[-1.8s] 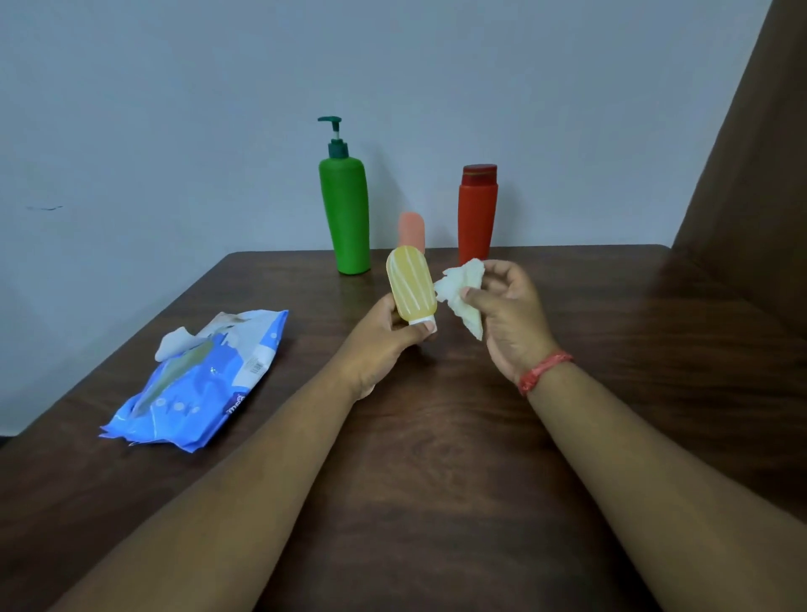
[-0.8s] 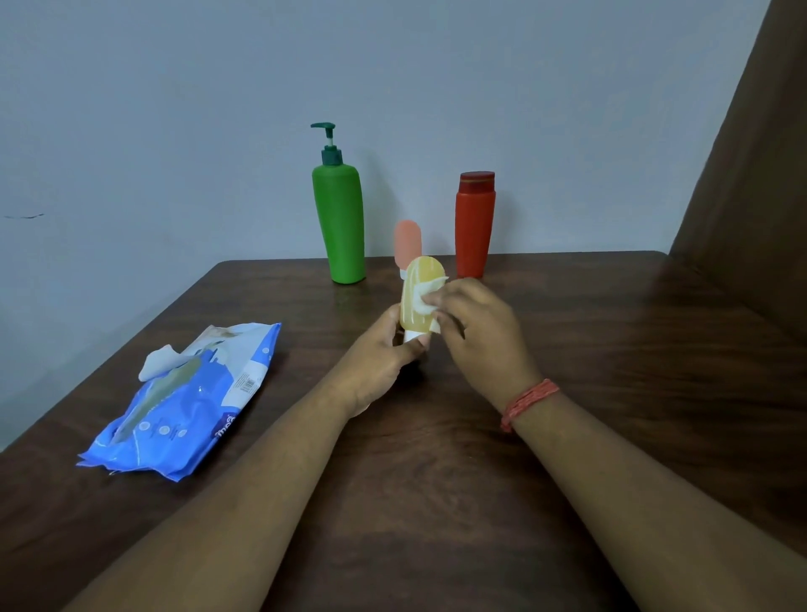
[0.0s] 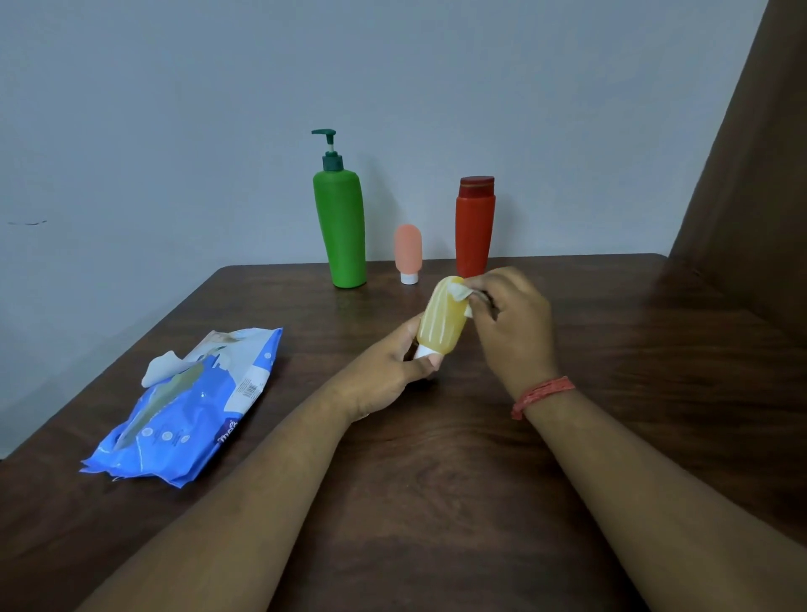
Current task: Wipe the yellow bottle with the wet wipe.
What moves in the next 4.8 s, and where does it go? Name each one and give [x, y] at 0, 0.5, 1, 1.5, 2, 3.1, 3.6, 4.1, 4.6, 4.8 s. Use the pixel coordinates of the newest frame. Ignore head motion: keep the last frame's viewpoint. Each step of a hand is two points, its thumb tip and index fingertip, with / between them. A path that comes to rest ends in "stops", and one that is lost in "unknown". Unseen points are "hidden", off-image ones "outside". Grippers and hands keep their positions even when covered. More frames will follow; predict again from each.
small yellow bottle with white cap: [443, 318] [445, 320] [413, 298] [437, 314] [444, 330] [439, 305] [440, 308] [440, 326] [437, 328] [431, 322]
crumpled white wet wipe: [463, 297] [465, 293] [421, 340] [460, 302] [457, 293] [440, 307] [426, 317] [449, 307] [449, 322] [445, 318]
left hand: [443, 356]/[441, 310] [444, 355]/[445, 309] [421, 335]/[428, 313] [438, 350]/[441, 319] [435, 360]/[425, 299] [441, 336]/[414, 326] [436, 340]/[412, 333] [431, 345]/[413, 332] [423, 348]/[414, 330] [411, 344]/[409, 324]
right hand: [475, 293]/[465, 284] [476, 295]/[468, 288] [430, 335]/[426, 331] [470, 300]/[463, 298] [475, 299]/[461, 283] [456, 315]/[446, 308] [452, 322]/[440, 313] [468, 315]/[457, 303] [462, 324]/[446, 311] [459, 323]/[445, 305]

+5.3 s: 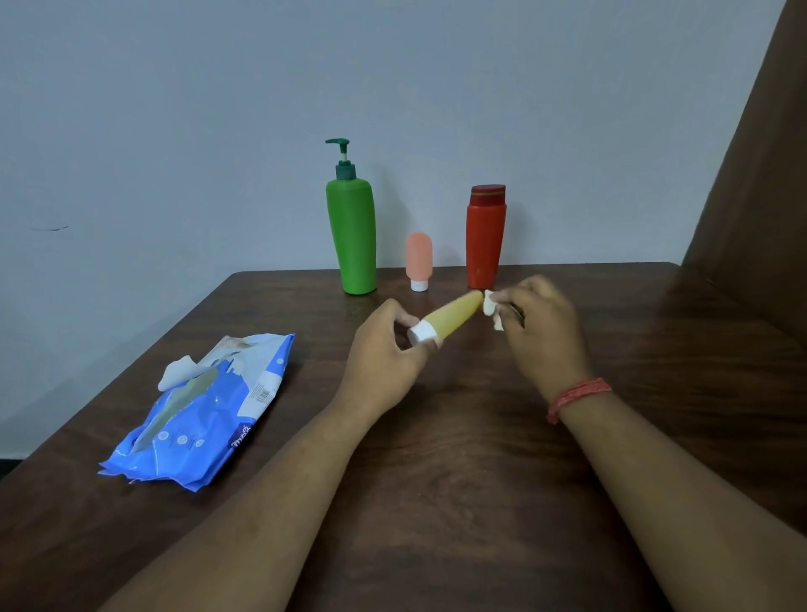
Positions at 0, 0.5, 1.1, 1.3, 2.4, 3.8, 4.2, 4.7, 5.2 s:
small yellow bottle with white cap: [449, 318] [454, 327] [461, 316] [451, 323] [451, 314] [462, 310] [448, 294] [450, 303] [457, 309]
crumpled white wet wipe: [492, 308] [464, 308] [497, 299] [460, 301] [478, 289] [503, 291] [472, 307] [474, 310] [483, 309]
left hand: [434, 340]/[416, 329] [456, 348]/[432, 336] [442, 346]/[422, 333] [443, 344]/[423, 333] [431, 335]/[415, 332] [430, 332]/[423, 335] [428, 322]/[418, 335] [440, 336]/[426, 342] [450, 338]/[432, 345]
right hand: [501, 305]/[493, 294] [478, 319]/[468, 303] [506, 293]/[498, 282] [469, 317]/[459, 305] [491, 298]/[482, 286] [505, 283]/[498, 269] [475, 303]/[475, 296] [476, 306]/[471, 297] [484, 298]/[483, 288]

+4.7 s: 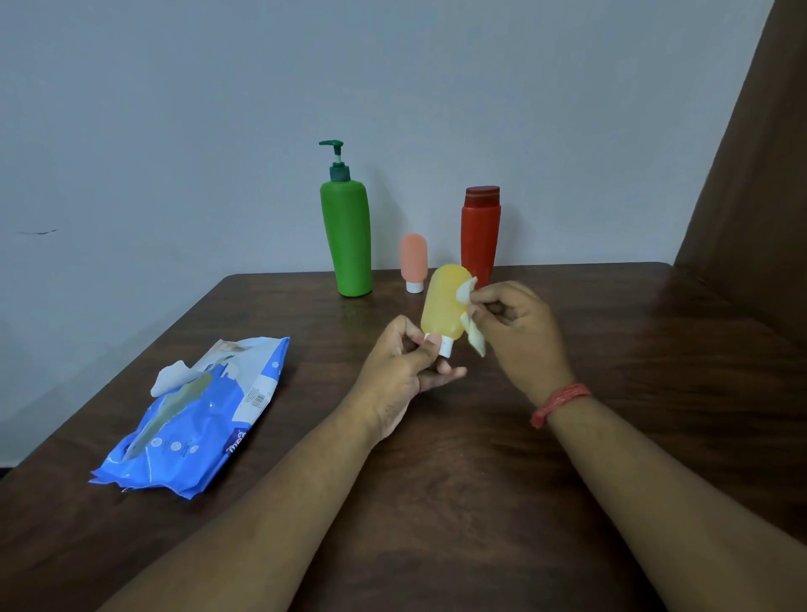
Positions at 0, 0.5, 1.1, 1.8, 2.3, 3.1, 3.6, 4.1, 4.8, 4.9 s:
small yellow bottle with white cap: [446, 305] [453, 311] [446, 304] [431, 298] [431, 300] [458, 320] [449, 311] [438, 306] [466, 322] [456, 320]
crumpled white wet wipe: [470, 312] [480, 311] [467, 316] [444, 333] [436, 341] [484, 302] [467, 317] [441, 330] [496, 290] [471, 306]
left hand: [437, 338]/[423, 344] [447, 340]/[429, 348] [438, 332]/[426, 343] [431, 328]/[422, 337] [420, 326]/[428, 338] [437, 333]/[452, 351] [429, 329]/[452, 343] [425, 328]/[453, 336] [441, 334]/[438, 346] [435, 333]/[432, 346]
right hand: [473, 307]/[467, 298] [480, 299]/[479, 290] [470, 310]/[467, 303] [446, 329]/[442, 321] [440, 334]/[437, 328] [488, 293]/[488, 281] [473, 306]/[467, 304] [451, 327]/[445, 322] [506, 290]/[496, 280] [482, 306]/[476, 299]

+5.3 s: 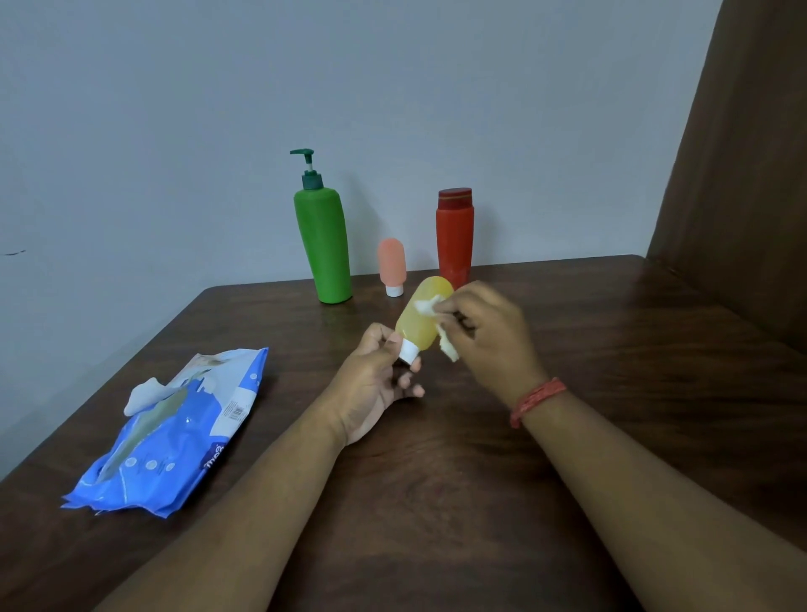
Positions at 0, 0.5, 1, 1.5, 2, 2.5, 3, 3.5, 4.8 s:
small yellow bottle with white cap: [422, 315] [421, 316] [419, 315] [437, 327] [415, 334] [420, 315] [408, 309] [399, 302] [425, 311]
crumpled white wet wipe: [436, 321] [439, 315] [428, 325] [468, 301] [404, 330] [446, 304] [407, 333] [395, 333] [449, 303]
left hand: [402, 336]/[401, 347] [401, 337]/[398, 347] [399, 337]/[397, 345] [411, 339]/[407, 355] [397, 330]/[399, 349] [391, 330]/[397, 341] [383, 325]/[398, 329] [373, 319]/[388, 319] [398, 332]/[402, 346]
right hand: [446, 316]/[442, 312] [449, 307]/[443, 307] [438, 319]/[433, 318] [475, 293]/[470, 291] [417, 335]/[404, 323] [459, 307]/[452, 303] [418, 334]/[413, 332] [412, 341]/[411, 340] [455, 296]/[452, 291]

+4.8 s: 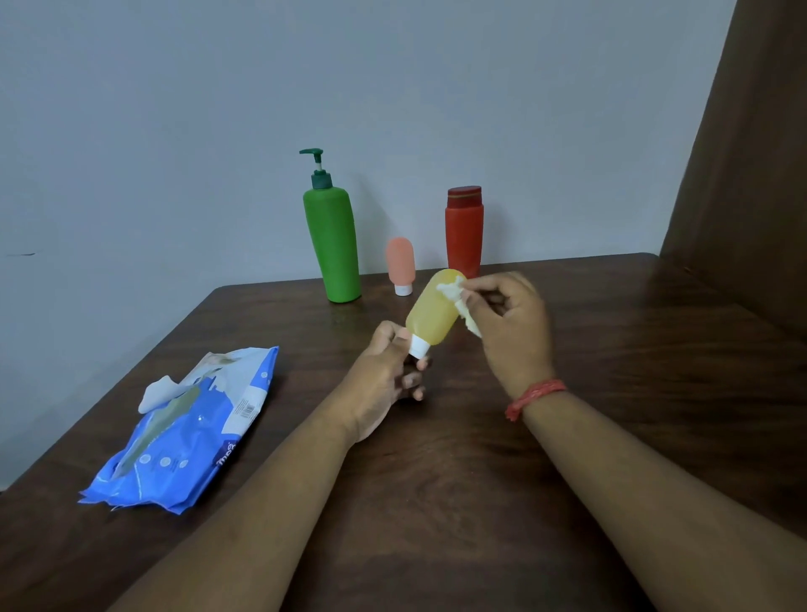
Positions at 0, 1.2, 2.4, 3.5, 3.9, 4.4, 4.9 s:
small yellow bottle with white cap: [435, 310] [407, 303] [426, 300] [421, 303] [443, 312] [445, 306] [414, 300]
crumpled white wet wipe: [459, 302] [425, 328] [445, 335] [398, 338] [475, 281] [445, 348] [475, 298]
left hand: [408, 331]/[412, 345] [399, 335]/[419, 330] [397, 325]/[418, 325] [396, 334]/[414, 335] [407, 330]/[428, 339] [402, 325]/[421, 332] [385, 320]/[406, 327]
right hand: [465, 295]/[462, 290] [428, 321]/[428, 316] [447, 318]/[448, 318] [418, 342]/[408, 336] [475, 287]/[466, 271] [436, 329]/[424, 316] [482, 302]/[471, 283]

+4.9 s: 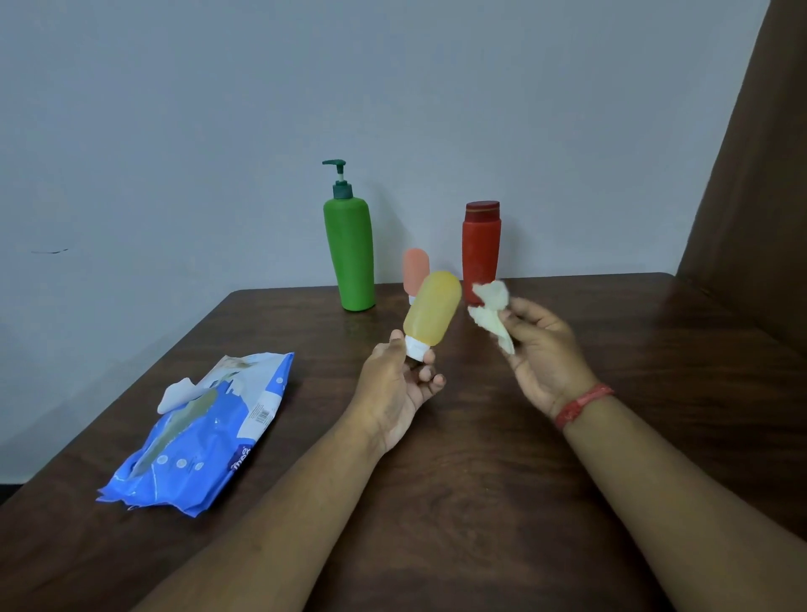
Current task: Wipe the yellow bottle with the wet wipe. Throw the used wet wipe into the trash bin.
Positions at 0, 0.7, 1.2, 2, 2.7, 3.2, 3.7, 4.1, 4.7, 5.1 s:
small yellow bottle with white cap: [431, 312] [434, 317] [421, 317] [473, 317] [548, 281] [552, 269] stops
crumpled white wet wipe: [492, 313] [463, 337] [450, 346] [588, 302] [613, 303] [599, 306] [601, 306] [601, 306] [565, 305] [473, 349]
left hand: [401, 331]/[423, 338] [428, 349]/[443, 348] [438, 349]/[432, 342] [483, 346]/[456, 337] [552, 307]/[522, 291] [559, 294]/[530, 282] [557, 293]/[529, 281] [559, 293]/[528, 282] [506, 333]/[488, 316] [419, 375]/[404, 362]
right hand: [499, 316]/[489, 298] [465, 329]/[459, 315] [454, 335]/[446, 323] [589, 304]/[596, 289] [622, 291]/[620, 290] [607, 291]/[603, 294] [609, 289]/[605, 292] [605, 297]/[604, 295] [565, 307]/[565, 296] [482, 352]/[471, 338]

